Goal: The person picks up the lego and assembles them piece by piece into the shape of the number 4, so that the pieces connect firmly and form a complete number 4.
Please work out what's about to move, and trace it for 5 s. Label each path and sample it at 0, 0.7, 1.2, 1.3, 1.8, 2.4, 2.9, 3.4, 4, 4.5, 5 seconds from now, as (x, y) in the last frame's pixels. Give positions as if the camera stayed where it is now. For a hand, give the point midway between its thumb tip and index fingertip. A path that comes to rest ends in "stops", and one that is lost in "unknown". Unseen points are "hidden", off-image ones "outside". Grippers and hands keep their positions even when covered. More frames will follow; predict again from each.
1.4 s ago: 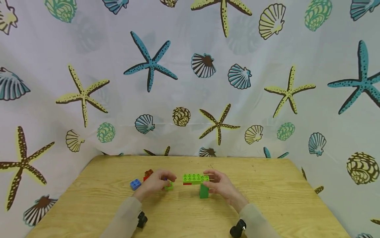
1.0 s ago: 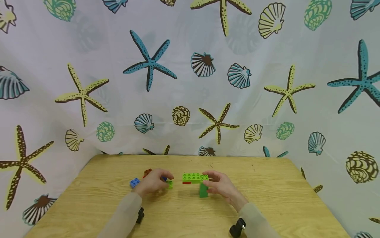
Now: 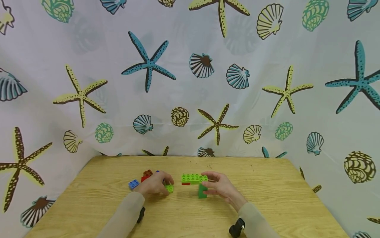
small lime green square lego piece: (169, 189) (174, 178) (175, 171) (176, 168) (185, 165) (194, 170) (199, 173) (203, 176) stops
left hand: (163, 182) (167, 173) (170, 164) (170, 162) (177, 160) (187, 164) (191, 167) (193, 170) stops

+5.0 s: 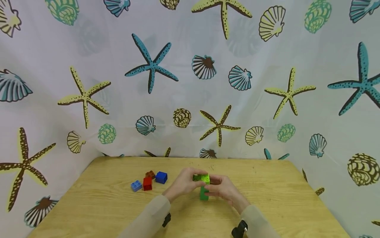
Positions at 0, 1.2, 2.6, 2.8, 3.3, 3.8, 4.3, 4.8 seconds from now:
left hand: (196, 172) (196, 173) (178, 162) (174, 162) (162, 166) (158, 168) stops

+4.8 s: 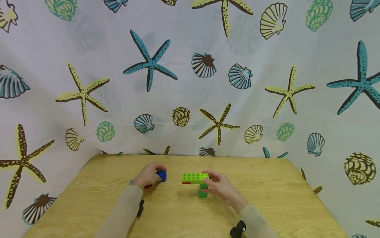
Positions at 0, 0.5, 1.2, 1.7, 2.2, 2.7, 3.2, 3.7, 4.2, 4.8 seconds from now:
dark blue lego brick: (161, 176) (165, 174) (170, 166) (178, 166) (185, 164) (194, 165) (198, 167) (203, 169) (204, 172) (206, 173)
left hand: (156, 169) (160, 165) (166, 159) (173, 158) (180, 157) (186, 158) (189, 160) (193, 161) (195, 164) (196, 166)

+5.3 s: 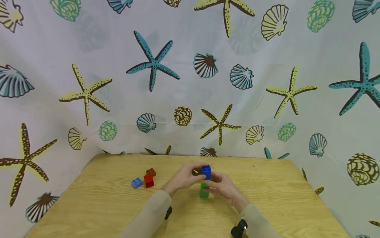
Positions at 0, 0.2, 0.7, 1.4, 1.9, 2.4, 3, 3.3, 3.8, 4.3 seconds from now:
left hand: (197, 165) (196, 165) (196, 165) (195, 164) (183, 160) (171, 158) (155, 164) (148, 166) (144, 167) (143, 170)
right hand: (194, 170) (194, 170) (195, 165) (196, 164) stops

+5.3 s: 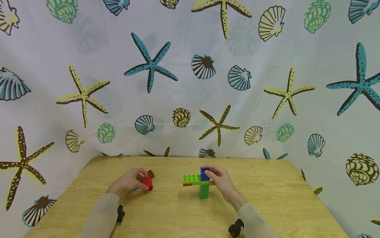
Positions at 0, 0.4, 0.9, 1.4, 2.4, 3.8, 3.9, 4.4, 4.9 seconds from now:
red lego brick: (148, 184) (149, 184) (153, 177) (160, 173) (173, 171) (185, 172) stops
left hand: (143, 176) (144, 174) (150, 168) (157, 165) (168, 164) (180, 164) (180, 164) stops

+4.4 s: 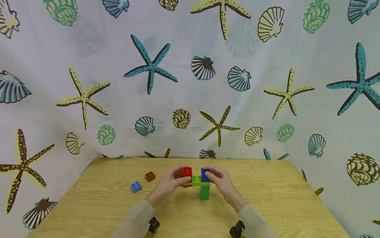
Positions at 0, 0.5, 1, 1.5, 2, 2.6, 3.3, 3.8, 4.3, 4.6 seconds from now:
left hand: (182, 166) (182, 167) (182, 165) (180, 163) (180, 163) (175, 162) (162, 163) (151, 164) (147, 167) (146, 168)

